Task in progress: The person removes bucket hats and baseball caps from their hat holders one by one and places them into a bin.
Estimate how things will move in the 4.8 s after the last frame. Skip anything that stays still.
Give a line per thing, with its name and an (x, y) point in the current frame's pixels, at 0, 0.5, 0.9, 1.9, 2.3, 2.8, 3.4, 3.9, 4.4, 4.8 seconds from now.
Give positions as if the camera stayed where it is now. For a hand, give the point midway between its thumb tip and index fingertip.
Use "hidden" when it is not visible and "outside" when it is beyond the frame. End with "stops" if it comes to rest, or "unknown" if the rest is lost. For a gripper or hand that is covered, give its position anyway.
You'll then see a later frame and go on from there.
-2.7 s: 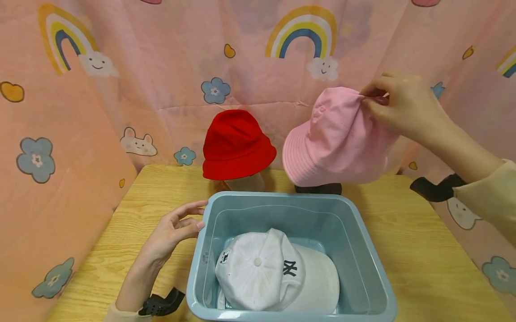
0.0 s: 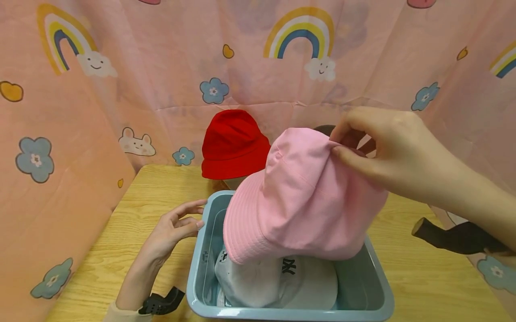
pink bucket hat: (305, 199) (294, 230) (288, 251) (281, 258) (277, 261) (273, 264) (271, 266) (269, 267) (268, 271) (266, 272)
right hand: (342, 151) (330, 180) (321, 199) (301, 211) (300, 219) (291, 231) (282, 240) (279, 250) (279, 261) (279, 266)

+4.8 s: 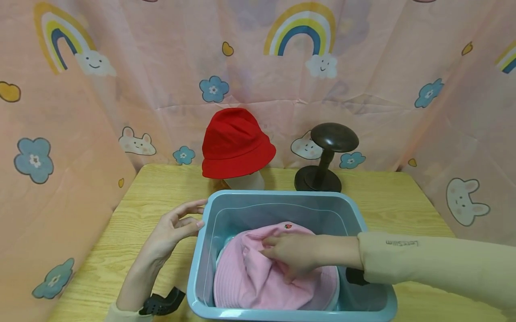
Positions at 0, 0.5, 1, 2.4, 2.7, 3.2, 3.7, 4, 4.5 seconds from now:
right hand: (280, 266) (280, 270) (275, 267) (283, 235) (281, 228) (278, 219) (271, 206) (269, 197) (267, 182)

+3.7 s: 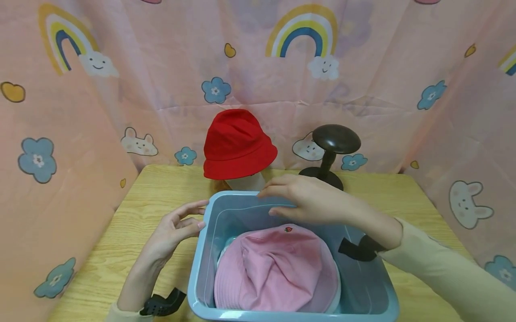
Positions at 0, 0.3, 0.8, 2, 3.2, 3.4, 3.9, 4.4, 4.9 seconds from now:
right hand: (273, 207) (271, 198) (268, 183) (259, 143) (253, 124) (251, 123) (244, 123) stops

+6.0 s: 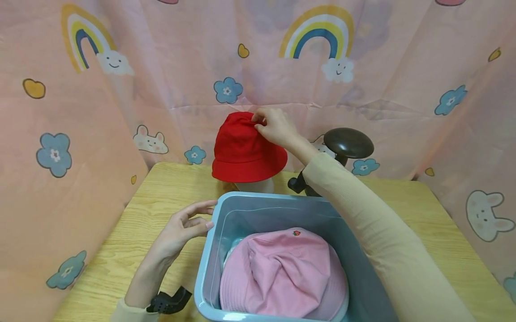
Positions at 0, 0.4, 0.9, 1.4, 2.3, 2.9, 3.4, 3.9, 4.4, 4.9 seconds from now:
red bucket hat: (248, 148) (250, 147) (245, 145) (240, 145) (249, 145) (261, 161) (273, 173) (286, 194) (289, 214) (290, 233)
right hand: (261, 124) (261, 120) (252, 114) (247, 110) (262, 104) (276, 112) (292, 124) (306, 144) (310, 167) (308, 184)

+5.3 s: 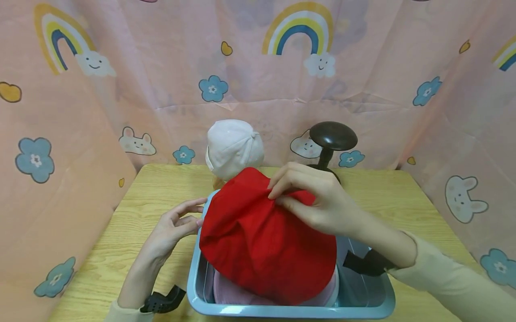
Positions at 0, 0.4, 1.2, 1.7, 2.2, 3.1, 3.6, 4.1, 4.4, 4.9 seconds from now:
red bucket hat: (269, 238) (273, 248) (279, 250) (279, 252) (288, 258) (285, 260) (284, 262) stops
right hand: (280, 200) (287, 215) (309, 224) (314, 229) (310, 223) (288, 246) (283, 262) (282, 268) stops

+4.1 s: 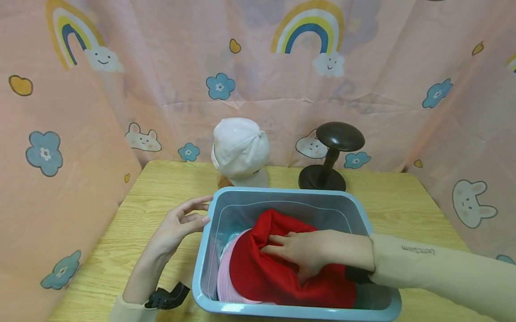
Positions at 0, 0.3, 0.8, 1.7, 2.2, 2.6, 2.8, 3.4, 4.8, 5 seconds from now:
right hand: (286, 268) (286, 270) (286, 270) (287, 249) (285, 233) (283, 222) (282, 218) (279, 203) (269, 154) (269, 147)

